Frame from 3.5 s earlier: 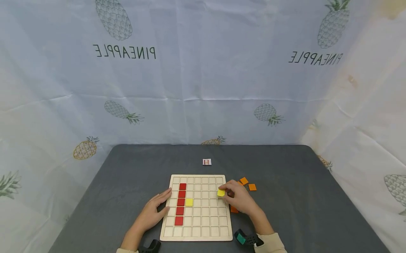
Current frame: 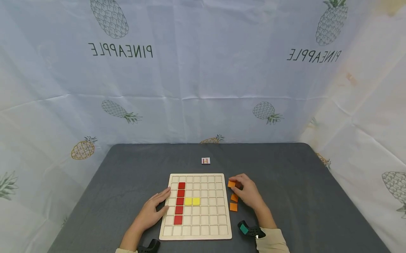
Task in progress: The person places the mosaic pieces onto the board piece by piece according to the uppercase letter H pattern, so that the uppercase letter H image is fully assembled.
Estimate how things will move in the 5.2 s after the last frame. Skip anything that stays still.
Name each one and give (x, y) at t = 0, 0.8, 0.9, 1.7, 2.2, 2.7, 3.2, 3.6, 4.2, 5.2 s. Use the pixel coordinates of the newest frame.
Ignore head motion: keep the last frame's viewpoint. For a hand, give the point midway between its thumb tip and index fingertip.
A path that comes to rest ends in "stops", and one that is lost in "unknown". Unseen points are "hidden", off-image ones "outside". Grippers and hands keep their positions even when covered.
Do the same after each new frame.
orange square tile: (232, 184) (206, 185) stops
orange square tile: (242, 179) (242, 179) (242, 179) (242, 179) (243, 179) (243, 179) (243, 180) (241, 179) (223, 185) (204, 193)
right hand: (230, 186) (202, 187) (202, 187) (206, 184) (229, 180) (244, 179) (245, 182) (242, 181) (222, 187) (203, 195)

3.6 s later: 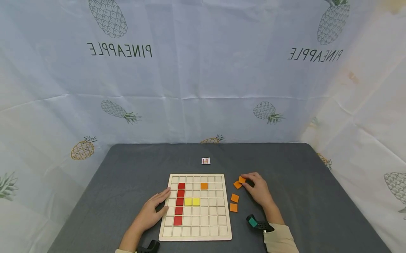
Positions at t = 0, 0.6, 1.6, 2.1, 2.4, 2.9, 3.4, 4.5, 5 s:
orange square tile: (242, 180) (223, 186) (203, 193) stops
orange square tile: (237, 185) (237, 185) (237, 185) (237, 185) (237, 185) (237, 184) (236, 185) (208, 197) (204, 201)
right hand: (243, 182) (222, 188) (203, 196) (212, 189) (227, 184) (238, 185) (236, 186) (207, 200) (202, 204)

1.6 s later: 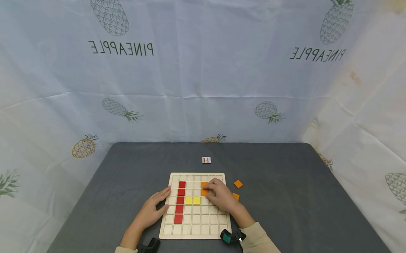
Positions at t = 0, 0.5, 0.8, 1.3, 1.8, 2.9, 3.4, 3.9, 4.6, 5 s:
orange square tile: (238, 183) (238, 183) (238, 183) (238, 184) (237, 184) (209, 196) (205, 200) stops
right hand: (203, 195) (213, 188) (228, 183) (239, 184) (237, 185) (208, 199) (203, 203) (206, 199) (223, 192) (232, 198)

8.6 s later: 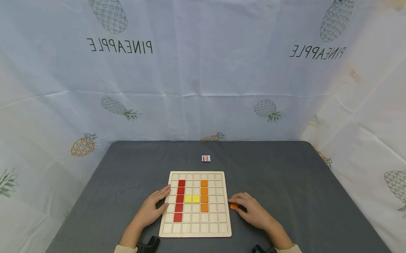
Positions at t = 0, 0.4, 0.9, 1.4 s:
orange square tile: (234, 206) (237, 207) (229, 205) (212, 216)
right hand: (231, 208) (237, 210) (229, 208) (212, 219)

